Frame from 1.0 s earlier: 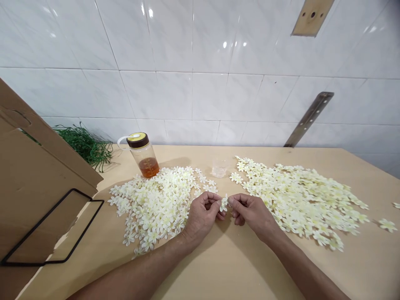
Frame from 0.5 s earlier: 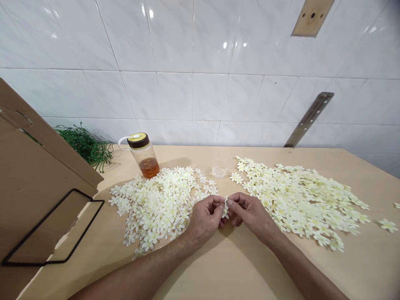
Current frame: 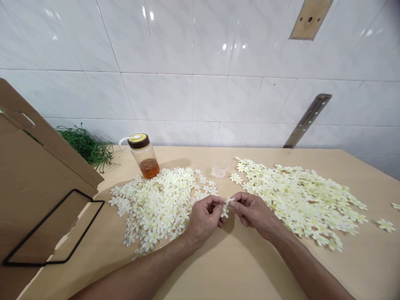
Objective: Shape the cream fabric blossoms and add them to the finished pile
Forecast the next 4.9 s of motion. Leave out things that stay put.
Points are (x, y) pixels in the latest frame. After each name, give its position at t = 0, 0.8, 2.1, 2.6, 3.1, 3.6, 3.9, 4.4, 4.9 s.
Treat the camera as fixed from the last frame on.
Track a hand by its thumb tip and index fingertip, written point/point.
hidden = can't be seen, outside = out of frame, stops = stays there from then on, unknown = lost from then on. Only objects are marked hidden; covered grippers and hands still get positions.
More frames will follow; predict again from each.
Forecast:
cream fabric blossom: (227, 203) (230, 201) (235, 199) (231, 203) (231, 209) (230, 208) (229, 208) (227, 207) (226, 199)
left hand: (223, 206)/(225, 204) (222, 203)/(221, 202) (222, 204)/(224, 202) (226, 201)/(225, 206) (228, 202)/(225, 208) (228, 203)/(224, 207) (225, 198)/(220, 201) (191, 188)/(195, 187) (226, 198)/(227, 205)
right hand: (231, 203)/(233, 207) (233, 198)/(239, 211) (238, 192)/(239, 208) (234, 196)/(235, 214) (230, 199)/(236, 218) (230, 200)/(237, 216) (236, 195)/(233, 206) (230, 209)/(228, 206) (232, 203)/(230, 203)

